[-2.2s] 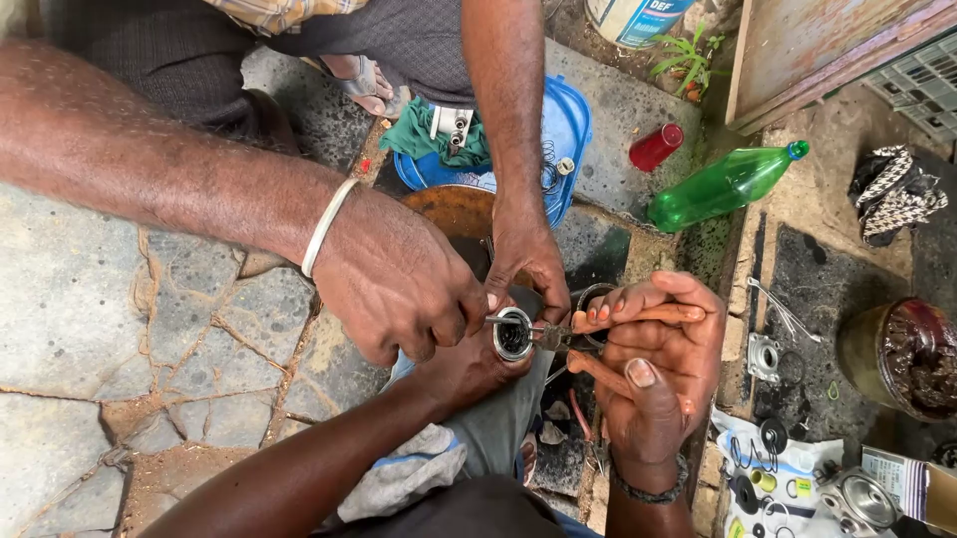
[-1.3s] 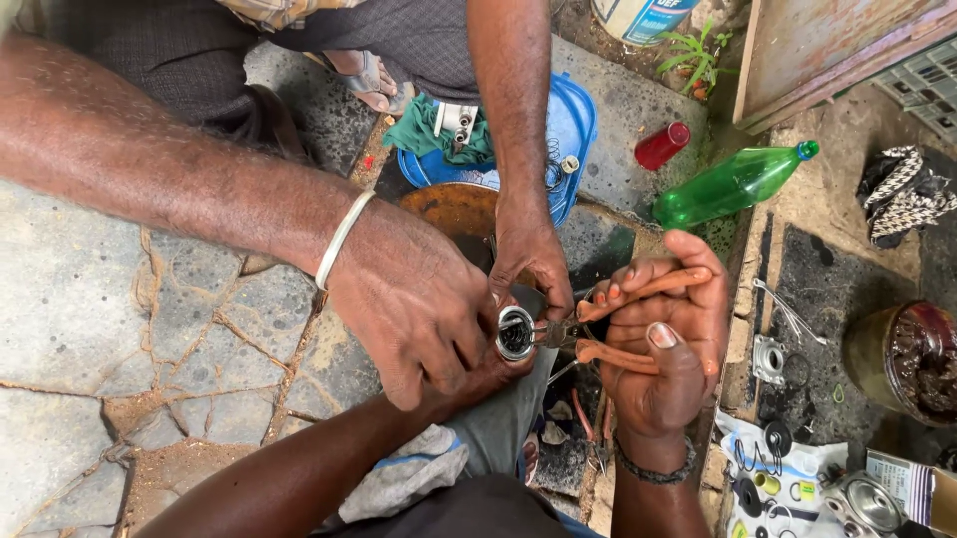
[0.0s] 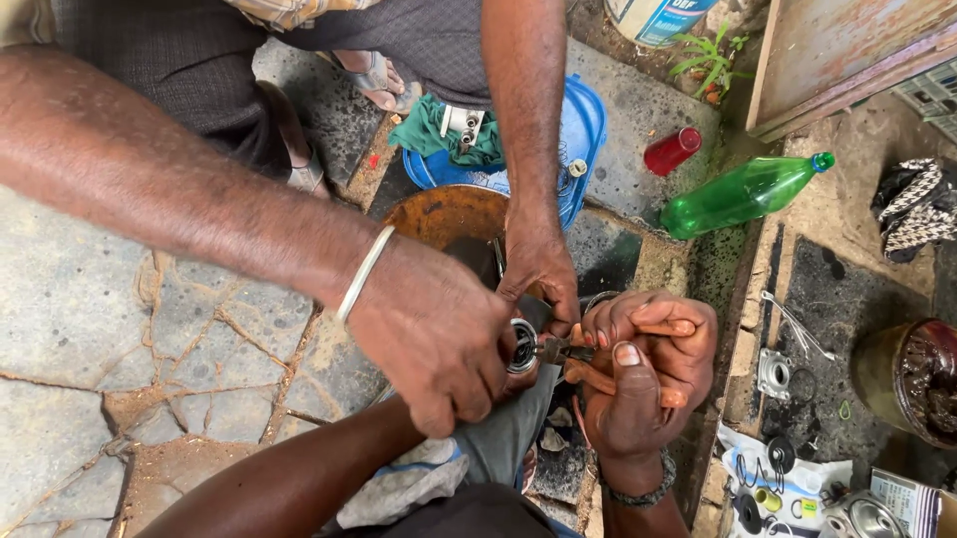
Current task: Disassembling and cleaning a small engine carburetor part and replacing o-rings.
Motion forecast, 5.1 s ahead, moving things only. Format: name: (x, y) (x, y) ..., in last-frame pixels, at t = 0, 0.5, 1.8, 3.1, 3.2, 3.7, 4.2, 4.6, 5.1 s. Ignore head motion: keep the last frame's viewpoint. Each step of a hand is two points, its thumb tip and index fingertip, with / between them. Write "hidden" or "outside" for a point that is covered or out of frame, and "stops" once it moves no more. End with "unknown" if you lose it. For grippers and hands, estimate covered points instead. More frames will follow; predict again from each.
round silver metal piston: (520, 345) (519, 346) (509, 355) (491, 358) (480, 349) (487, 357) (495, 365) (501, 371) (496, 377)
orange-handled pliers: (606, 357) (602, 348) (685, 462) outside stops
green-handled screwdriver: (508, 351) (508, 351) (508, 351) (508, 351) (508, 351) (427, 300) (426, 292) (562, 368) (611, 449)
black round cap: (520, 348) (519, 347) hidden hidden hidden hidden hidden (501, 373) (494, 377)
left hand: (532, 340)/(560, 345) (533, 362)/(508, 324) (535, 389)/(519, 341) (520, 357)/(503, 342) (519, 354)/(505, 336) (492, 351)/(498, 322) (513, 360)/(507, 337) (527, 387)/(521, 351) (517, 375)/(515, 354)
right hand: (629, 340)/(642, 326) (629, 333)/(645, 319) (723, 396)/(738, 378) (565, 359)/(561, 333) (504, 334)/(503, 302) (419, 311)/(446, 269) (442, 335)/(444, 320) (563, 415)/(557, 373) (608, 479)/(604, 437)

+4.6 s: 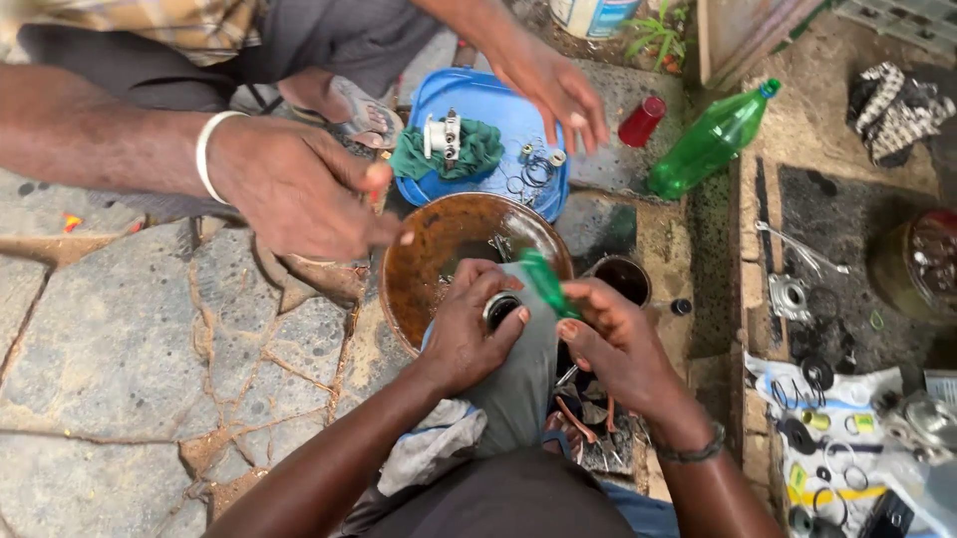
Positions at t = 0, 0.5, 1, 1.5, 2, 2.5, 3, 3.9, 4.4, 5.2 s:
round silver metal piston: (502, 312) (500, 320) (507, 324) (508, 324) (503, 318) (501, 317) (506, 323) stops
green-handled screwdriver: (550, 288) (620, 349) (562, 380) (545, 376) (567, 374) (569, 372) (552, 364) (547, 377) (541, 372) (535, 355)
left hand: (529, 320)/(516, 291) (517, 311)/(513, 297) (542, 354)/(520, 314) (539, 351)/(518, 310) (528, 346)/(502, 303) (522, 346)/(505, 296) (526, 350)/(523, 303) (521, 354)/(522, 302) (529, 351)/(515, 306) (526, 338)/(511, 306)
right hand: (562, 330)/(549, 298) (621, 379)/(609, 344) (569, 411)/(558, 363) (547, 403)/(535, 369) (574, 403)/(565, 371) (579, 398)/(565, 366) (556, 393)/(544, 361) (556, 406)/(545, 380) (548, 398)/(538, 369) (535, 365)/(533, 360)

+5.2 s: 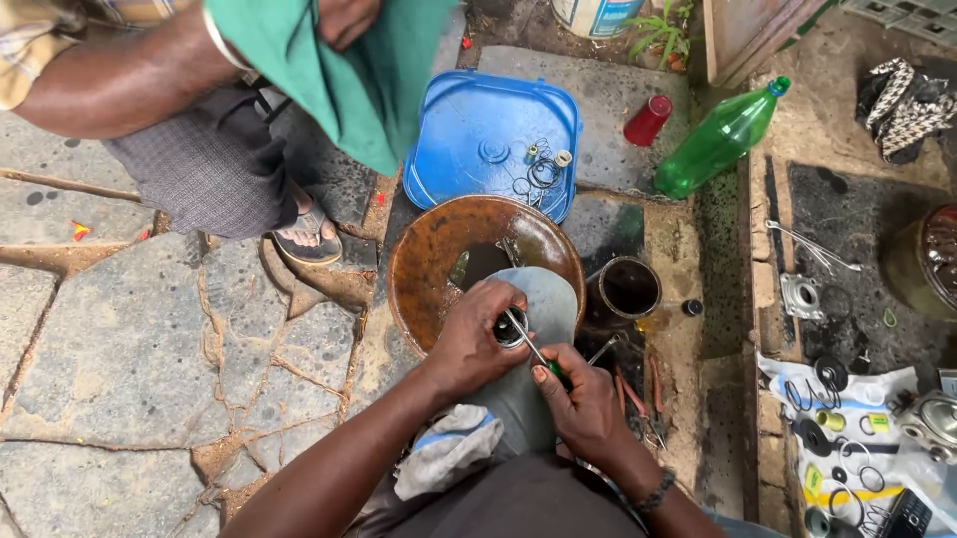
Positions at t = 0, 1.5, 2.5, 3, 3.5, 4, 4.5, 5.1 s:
round silver metal piston: (510, 327) (512, 328) (599, 345) (612, 360) (615, 373) stops
green-handled screwdriver: (544, 360) (654, 366) (863, 518) (887, 466) (794, 422) (679, 369) (642, 411) (642, 418)
thin retaining ring: hidden (614, 338) (870, 466) (881, 481) (898, 503) stops
black round cap: (508, 326) (511, 326) (599, 344) (612, 359) (618, 374) stops
left hand: (531, 339)/(516, 308) (535, 356)/(520, 308) (611, 379)/(608, 316) (615, 391)/(615, 315) (621, 407)/(625, 307) (621, 402)/(636, 335) (624, 405)/(641, 342) (609, 395)/(610, 377)
right hand: (542, 366)/(539, 361) (625, 345)/(628, 338) (822, 467)/(832, 470) (818, 451)/(834, 451) (632, 382)/(647, 353) (635, 371)/(642, 361) (642, 372)/(617, 374) (638, 380)/(609, 365)

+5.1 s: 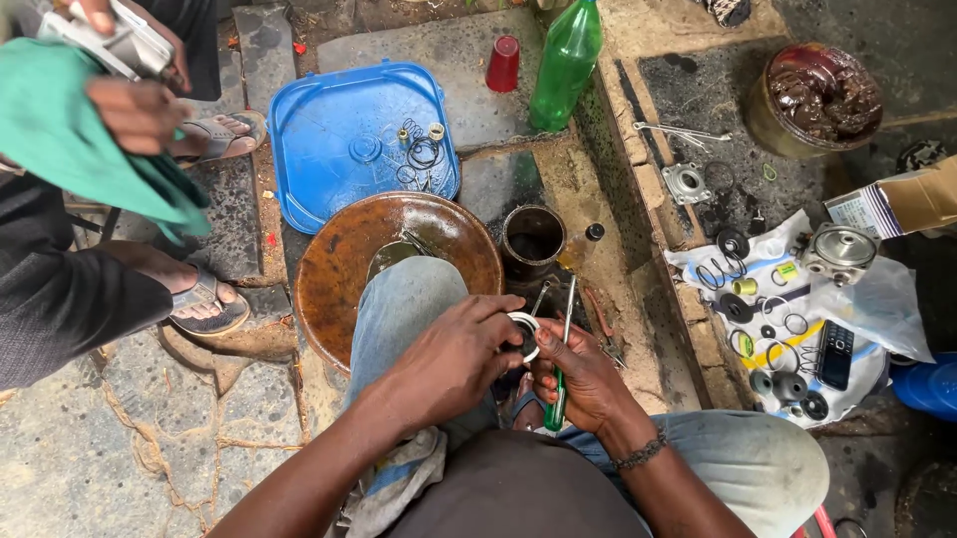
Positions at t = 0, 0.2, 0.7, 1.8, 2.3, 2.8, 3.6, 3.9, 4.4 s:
round silver metal piston: (520, 336) (522, 334) (533, 333) (531, 357) (526, 355) (522, 350) (527, 357) (524, 356) (509, 344)
green-handled screwdriver: (561, 366) (565, 362) (576, 360) (554, 380) (542, 370) (579, 374) (565, 362) (604, 373) (721, 408)
black round cap: (519, 338) (510, 313) (487, 300) (525, 313) (515, 309) (515, 307) (522, 312) (528, 312) (520, 299)
dark rubber disc: hidden (522, 335) (533, 333) hidden hidden (522, 348) (526, 359) (559, 353) (683, 378)
left hand: (512, 365)/(508, 347) (508, 328)/(506, 324) (471, 284)/(474, 285) (531, 311)/(538, 297) (528, 317)/(531, 295) (522, 312)/(522, 291) (530, 323)/(534, 300) (531, 318)/(537, 298) (524, 313)/(534, 292)
right hand: (543, 334)/(519, 327) (550, 330)/(524, 326) (561, 329)/(536, 319) (534, 390)/(531, 354) (526, 387)/(527, 349) (529, 384)/(537, 363) (543, 384)/(539, 366) (571, 368)/(568, 358) (729, 395)/(720, 390)

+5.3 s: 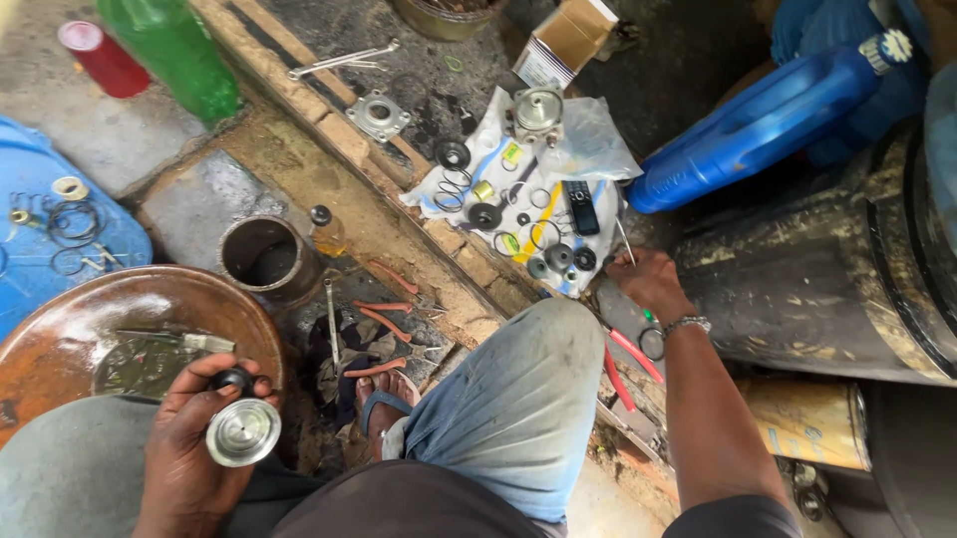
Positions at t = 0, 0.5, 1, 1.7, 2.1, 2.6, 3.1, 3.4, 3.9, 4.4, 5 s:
round silver metal piston: (242, 432) (245, 427) (292, 423) (307, 428) (275, 432) (270, 440) (294, 433) (301, 428) (279, 436) (271, 441) (269, 438)
green-handled screwdriver: (636, 276) (663, 296) (412, 290) (412, 317) (690, 282) (662, 294) (659, 279) (666, 265) (672, 295) (664, 311) (668, 311)
black round cap: (232, 383) (236, 377) (282, 375) (357, 349) hidden hidden hidden hidden hidden (660, 289) (647, 289)
dark rubber disc: (564, 306) (617, 296) stops
left hand: (229, 391)/(231, 360) (233, 388)/(232, 356) (254, 383)/(263, 340) (244, 357)/(303, 335) (189, 354)/(279, 340) (181, 366)/(272, 349) (202, 367)/(287, 342) (210, 363)/(287, 340) (200, 368)/(284, 342) (175, 371)/(272, 348) (174, 366)/(270, 346)
right hand: (609, 265)/(618, 268) (635, 294)/(636, 294) (397, 307)/(389, 296) (380, 347)/(376, 343) (655, 290)/(663, 289) (644, 305)/(648, 307) (631, 302)/(658, 310) (638, 293)/(649, 276) (679, 279)/(673, 285) (683, 287)/(651, 276) (662, 281)/(644, 274)

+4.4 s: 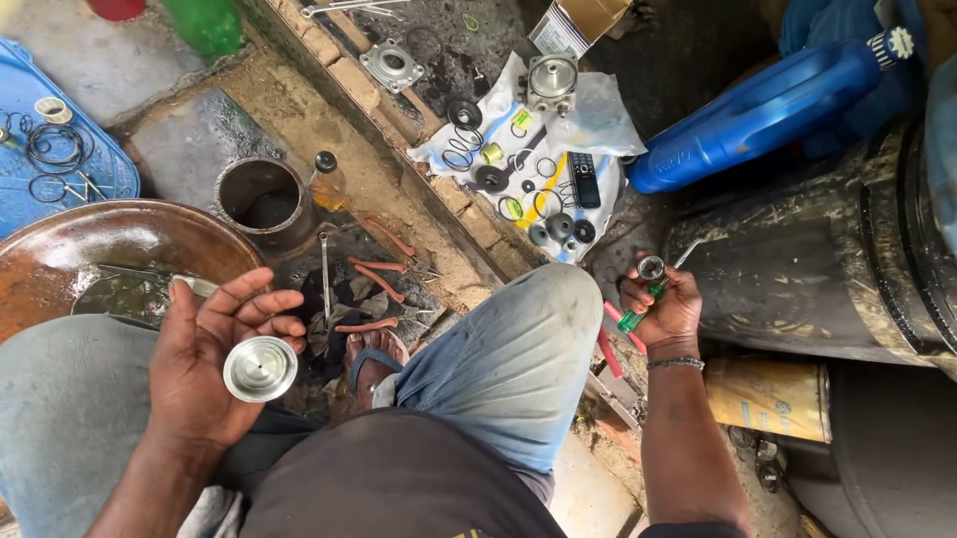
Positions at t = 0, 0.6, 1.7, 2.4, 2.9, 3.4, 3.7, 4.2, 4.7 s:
green-handled screwdriver: (652, 290) (655, 292) (641, 267) (648, 275) (674, 292) (664, 265) (628, 270) (624, 270) (635, 266)
black round cap: (650, 269) (637, 270) (628, 280) (636, 284) (643, 275) (637, 264) (614, 269) stops
right hand: (673, 268)/(643, 256) (653, 262)/(636, 255) (611, 283)/(628, 269) (622, 297)/(638, 276) (649, 282)/(654, 278) (637, 271)/(644, 265) (612, 284)/(621, 274) stops

